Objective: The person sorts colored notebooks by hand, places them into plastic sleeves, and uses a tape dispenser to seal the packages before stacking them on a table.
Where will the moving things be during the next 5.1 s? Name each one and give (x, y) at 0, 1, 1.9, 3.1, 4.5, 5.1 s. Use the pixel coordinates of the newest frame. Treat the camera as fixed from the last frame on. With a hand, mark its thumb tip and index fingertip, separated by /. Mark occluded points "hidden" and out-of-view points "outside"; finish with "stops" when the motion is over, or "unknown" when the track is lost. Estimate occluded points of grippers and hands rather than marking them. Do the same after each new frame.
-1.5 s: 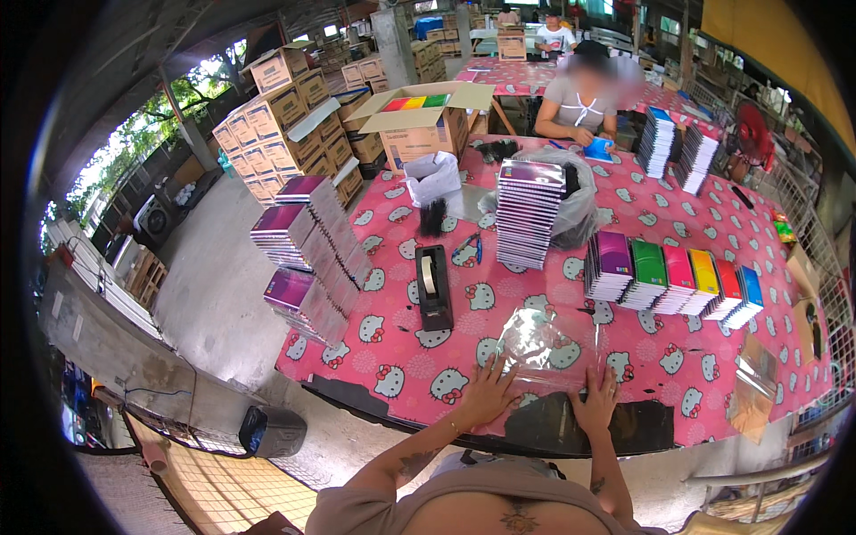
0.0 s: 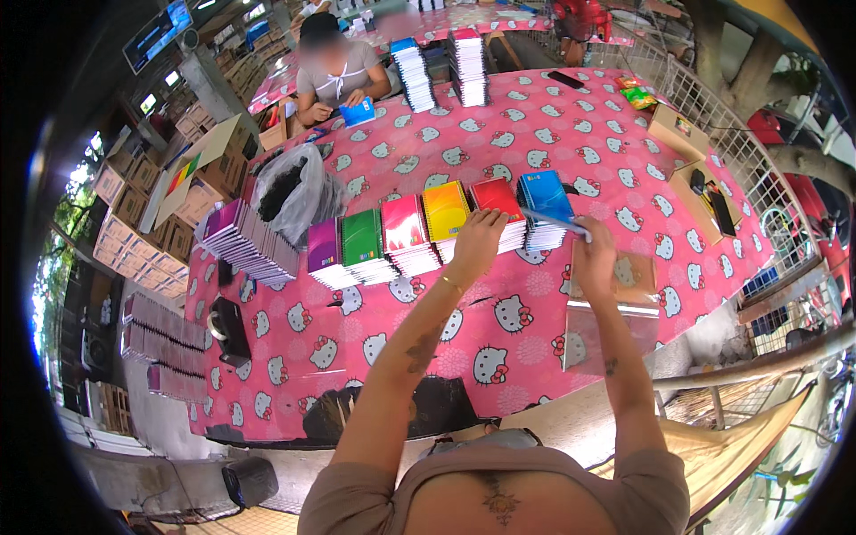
purple spiral notebook: (322, 245) (322, 245) (322, 245) (322, 245) (342, 233) (327, 244)
pink spiral notebook: hidden hidden hidden (442, 306) (470, 285) (453, 286)
blue spiral notebook: (544, 194) (544, 194) (544, 194) (544, 194) (507, 329) (502, 339)
green spiral notebook: (360, 237) (360, 237) (490, 329) (463, 342) hidden hidden
left hand: (505, 229)/(508, 209) (428, 295)/(435, 279) (486, 364)/(493, 340) (441, 302)/(423, 284) (337, 262)/(334, 242) (327, 259)/(327, 244)
right hand: (580, 241)/(580, 224) (527, 306)/(517, 296) (528, 324)/(529, 306) (529, 298)/(534, 268) (516, 337)/(515, 322) (468, 305)/(449, 292)

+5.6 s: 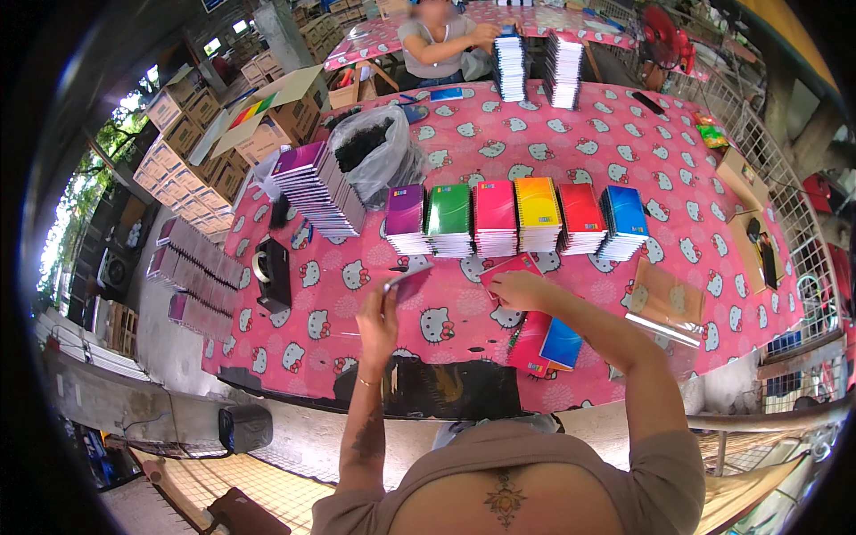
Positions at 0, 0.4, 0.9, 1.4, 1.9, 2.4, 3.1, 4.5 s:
bundle of colored notebooks: (546, 342) (546, 342) (546, 342) (547, 329) (454, 380) (417, 379) (426, 381) (352, 330)
purple spiral notebook: (408, 281) (405, 300) (503, 312) (535, 321) (461, 378) hidden hidden hidden
pink spiral notebook: (511, 273) (494, 195) (495, 212) stops
blue spiral notebook: (563, 342) (563, 342) (563, 342) (566, 325) (454, 350) hidden hidden hidden
left hand: (388, 294)/(387, 280) (387, 308)/(385, 295) (494, 346)/(502, 329) (523, 326)/(517, 317) (435, 399)/(441, 374) (435, 395)/(417, 346) (433, 399)/(421, 356) (339, 313)/(339, 326)
right hand: (501, 304)/(492, 287) (482, 221)/(463, 222) (584, 319)/(594, 306) (547, 320)/(548, 314) (465, 353)/(463, 351) (417, 398)/(450, 347) (425, 399)/(446, 356) (386, 330)/(394, 325)

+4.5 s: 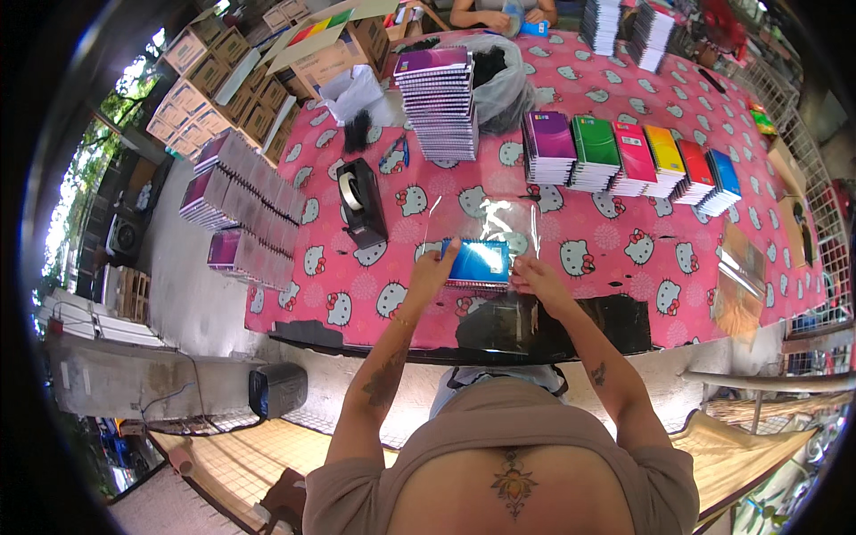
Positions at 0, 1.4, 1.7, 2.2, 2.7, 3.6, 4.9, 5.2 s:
left hand: (460, 244)/(444, 262) (433, 315)/(433, 308) (430, 318)/(435, 308) (430, 260)/(432, 253) (481, 211)/(481, 203) (464, 235)/(474, 220) (476, 285)/(470, 262) (362, 233)/(357, 230)
right hand: (518, 264)/(516, 260) (506, 318)/(507, 311) (506, 321)/(507, 315) (479, 308)/(477, 287) (464, 306)/(464, 277) (462, 303)/(459, 274) (496, 287)/(495, 262) (492, 289)/(494, 267)

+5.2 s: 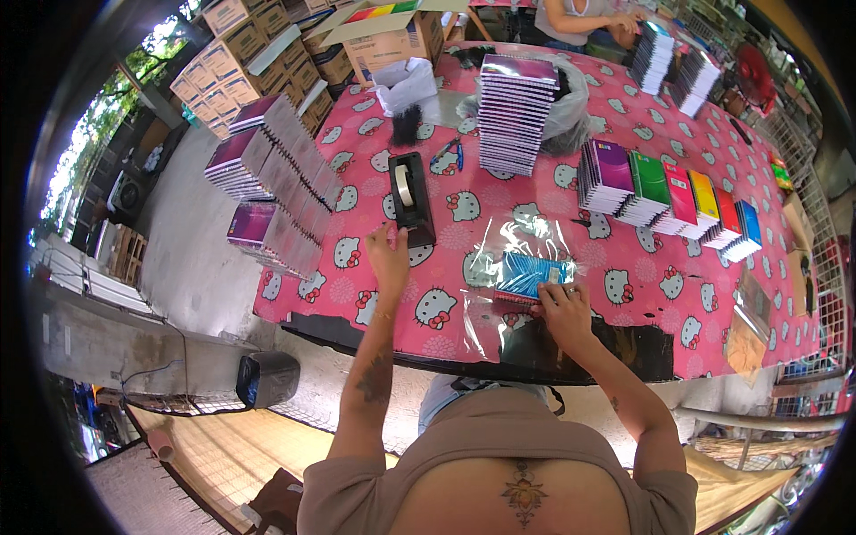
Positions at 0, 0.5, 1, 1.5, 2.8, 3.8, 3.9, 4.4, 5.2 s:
clear plastic wrapping sheet: (524, 267) (524, 266) (533, 267) (528, 272) (531, 276) (540, 268) (541, 273) (531, 269) (526, 268)
left hand: (409, 231)/(403, 227) (407, 217)/(407, 218) (441, 264)/(439, 263) (522, 290)/(500, 299) (401, 240)/(404, 243) (534, 261)/(540, 244) (537, 256)/(534, 226) (524, 269)/(515, 243) (500, 247)/(484, 226)
right hand: (539, 308)/(544, 286) (536, 308)/(541, 289) (536, 308)/(541, 290) (532, 312)/(539, 289) (526, 301)/(525, 269) (548, 309)/(541, 275) (546, 308)/(537, 276) (541, 273)/(530, 248) (542, 261)/(550, 235)

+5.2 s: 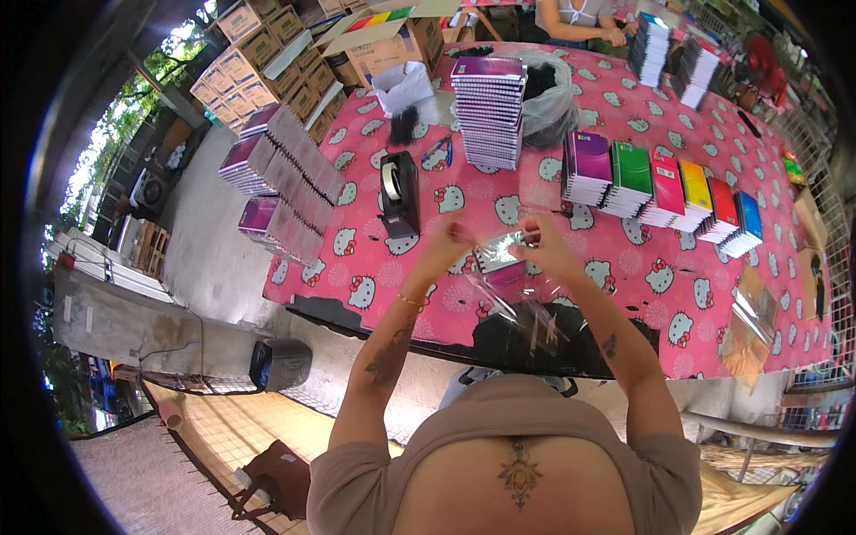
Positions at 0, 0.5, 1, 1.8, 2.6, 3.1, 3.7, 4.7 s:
left hand: (477, 237)/(465, 218) (397, 210)/(397, 211) (455, 234)/(451, 226) (512, 263)/(495, 227) (415, 215)/(415, 208) (392, 228)/(388, 231) (482, 261)/(490, 249) (513, 247)/(501, 206)
right hand: (517, 250)/(525, 225) (515, 250)/(526, 227) (512, 250)/(526, 227) (526, 306)/(534, 283) (541, 243)/(537, 232) (495, 280)/(499, 260) (496, 284)/(497, 263) (528, 272)/(528, 247)

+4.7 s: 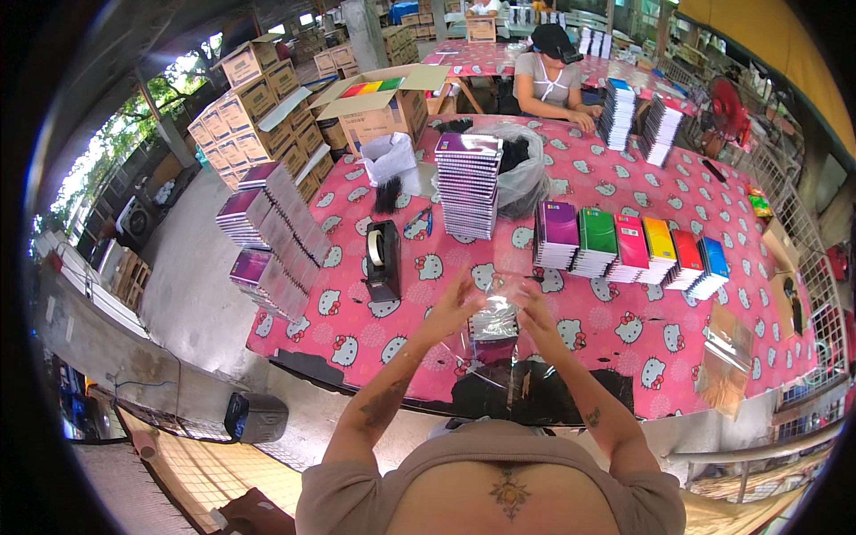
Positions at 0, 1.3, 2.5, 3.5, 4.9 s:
clear plastic wrapping sheet: (494, 321) (486, 320) (502, 319) (230, 267) (340, 247)
bundle of colored notebooks: (494, 328) (489, 327) (497, 328) (232, 267) (340, 247)
left hand: (489, 309)/(478, 272) (432, 284)/(418, 271) (487, 310)/(481, 305) (232, 265)/(225, 284) (672, 308)/(679, 283)
right hand: (503, 332)/(502, 308) (505, 322)/(510, 304) (500, 321)/(508, 300) (512, 372)/(519, 344) (710, 286)/(715, 267)

